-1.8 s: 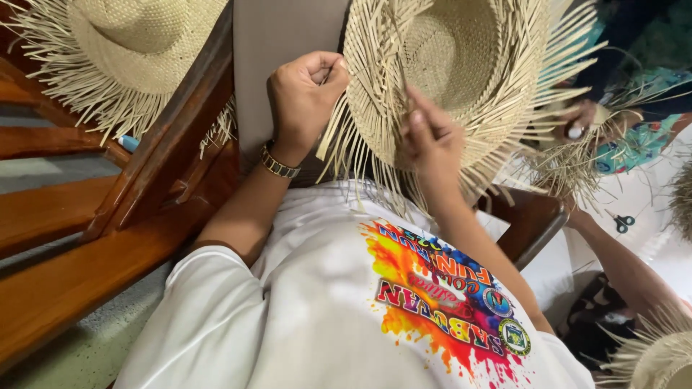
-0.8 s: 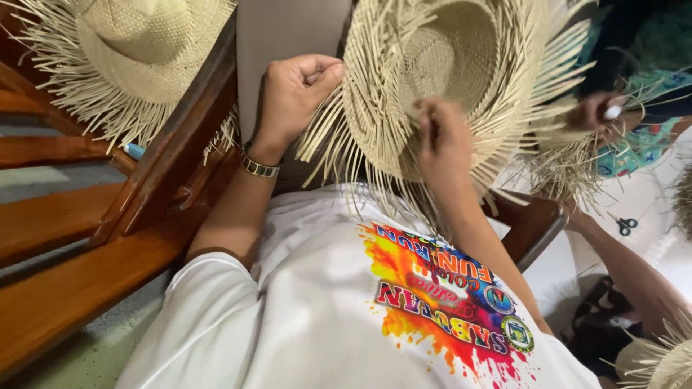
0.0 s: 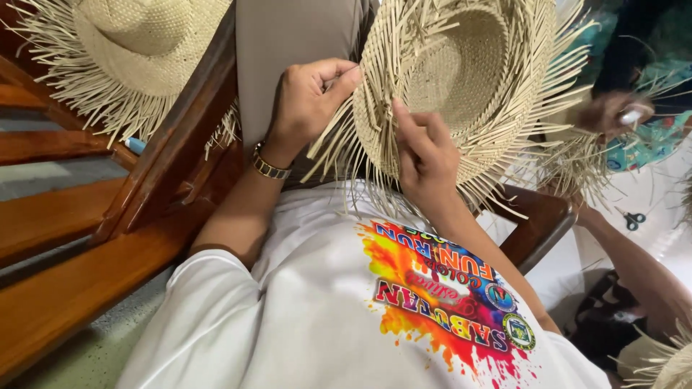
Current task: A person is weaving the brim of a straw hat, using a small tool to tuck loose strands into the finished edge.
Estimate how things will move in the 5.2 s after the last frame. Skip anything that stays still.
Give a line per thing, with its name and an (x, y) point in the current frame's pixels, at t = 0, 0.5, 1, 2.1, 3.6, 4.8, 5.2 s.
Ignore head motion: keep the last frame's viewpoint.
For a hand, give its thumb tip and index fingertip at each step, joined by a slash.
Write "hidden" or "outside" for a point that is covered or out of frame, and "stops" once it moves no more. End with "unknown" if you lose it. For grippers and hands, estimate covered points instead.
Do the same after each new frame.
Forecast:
thin metal tool with wooden handle: (395, 103) (379, 102) (382, 103) (386, 102) (409, 115) (429, 96) (396, 102)
left hand: (360, 72)/(362, 81) (359, 74)/(363, 86) (358, 72)/(363, 86) (366, 80)/(369, 91) (373, 71)/(374, 75) (371, 86)/(368, 63) (361, 76)/(359, 53)
right hand: (408, 133)/(398, 106) (404, 145)/(385, 110) (402, 149)/(385, 108) (392, 131)/(390, 104) (394, 124)/(396, 133) (429, 120)/(434, 94) (418, 134)/(408, 104)

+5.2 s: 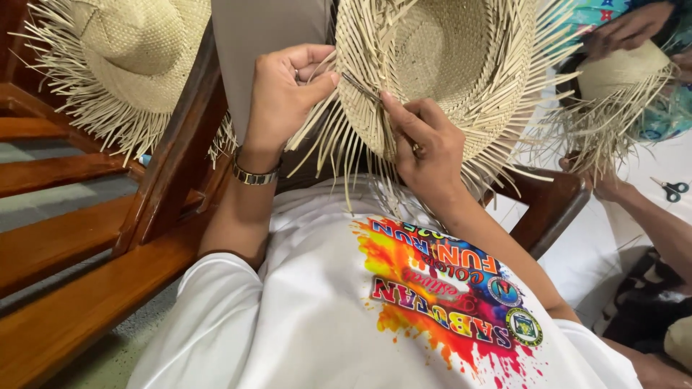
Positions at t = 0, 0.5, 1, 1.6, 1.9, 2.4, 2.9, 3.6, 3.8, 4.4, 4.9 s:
right hand: (403, 125)/(386, 96) (396, 119)/(385, 96) (384, 119)/(382, 97) (375, 124)/(376, 102) stops

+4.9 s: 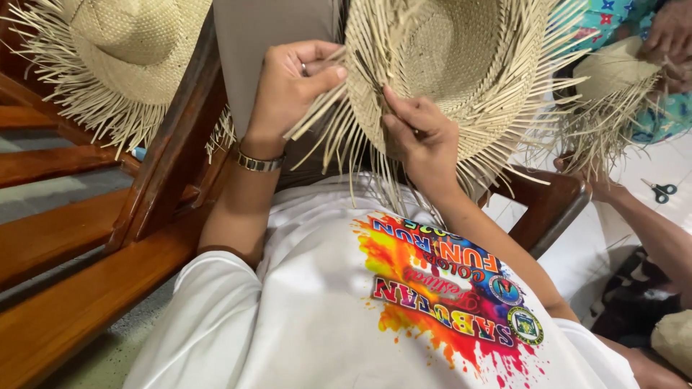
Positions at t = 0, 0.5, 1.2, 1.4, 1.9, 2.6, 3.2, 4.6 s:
left hand: (349, 72)/(351, 54) (347, 65)/(343, 46) (346, 65)/(344, 47) (353, 74)/(353, 55) (350, 56)/(348, 59) (351, 56)/(349, 61) (352, 54)/(351, 60) (347, 64)/(349, 72)

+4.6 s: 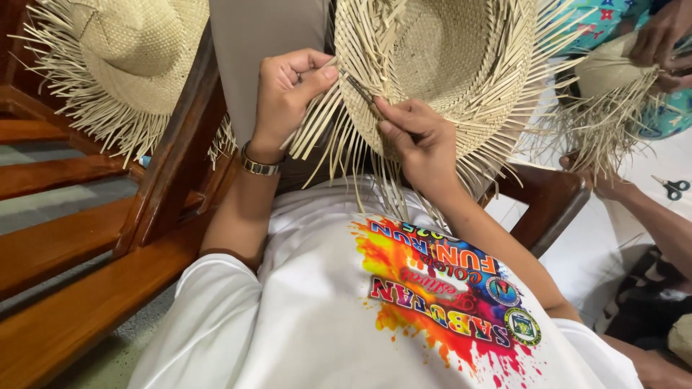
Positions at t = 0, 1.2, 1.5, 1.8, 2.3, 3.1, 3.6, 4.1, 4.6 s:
left hand: (337, 68)/(339, 76) (327, 78)/(330, 85) (327, 74)/(333, 81) (296, 85)/(323, 75) (339, 102)/(344, 112) (345, 81)/(342, 72) (344, 77)/(343, 72) (313, 69)/(304, 79) (342, 83)/(347, 82)

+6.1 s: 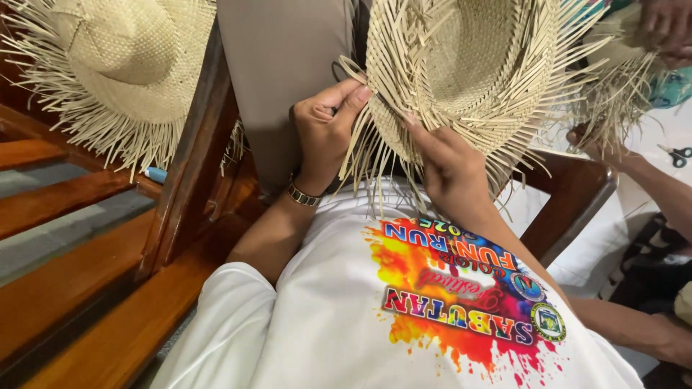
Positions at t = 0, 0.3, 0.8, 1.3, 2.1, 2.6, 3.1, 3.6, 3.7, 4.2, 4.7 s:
thin metal tool with wooden handle: (402, 115) (405, 116) (401, 115) (407, 122) (404, 121) (408, 119) (431, 140) (451, 162) (450, 162) (448, 159) (469, 152)
left hand: (368, 82)/(370, 77) (369, 83)/(371, 78) (378, 92)/(374, 79) (375, 95)/(372, 78) (369, 96)/(368, 118) (377, 102)/(379, 107) (372, 97)/(377, 99) (370, 89)/(366, 74) (371, 89)/(370, 77) (368, 83)/(375, 98) (363, 86)/(373, 102)
right hand: (427, 147)/(407, 124) (436, 145)/(412, 127) (411, 151)/(405, 123) (419, 154)/(415, 132) (425, 155)/(410, 130) (434, 151)/(417, 125) (445, 167)/(438, 143) (454, 172)/(446, 144) (456, 171)/(446, 144) (443, 168)/(439, 145) (459, 150)/(455, 146)

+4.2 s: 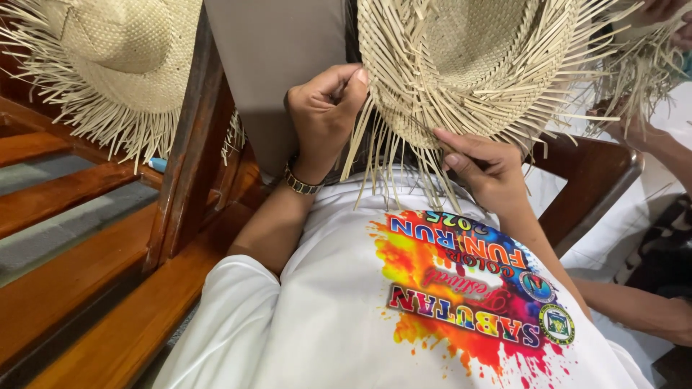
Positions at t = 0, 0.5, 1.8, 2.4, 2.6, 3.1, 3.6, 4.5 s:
straw hat with partly tucked brim: (469, 26) (467, 28) (462, 45) (455, 48) stops
thin metal tool with wooden handle: (450, 149) (471, 141) (447, 89) (445, 93) (435, 85) (420, 87) (428, 87) (439, 87)
left hand: (360, 72)/(369, 87) (356, 75)/(366, 92) (346, 64)/(358, 69) (354, 73)/(359, 82) (349, 75)/(357, 85) (350, 69)/(354, 85) (323, 100)/(326, 111) (351, 104)/(331, 125)
right hand: (445, 158)/(441, 134) (460, 140)/(457, 135) (448, 118)/(456, 123) (401, 114)/(436, 124) (389, 118)/(424, 118) (381, 127)/(414, 123) (389, 118)/(419, 122) (426, 110)/(426, 96)

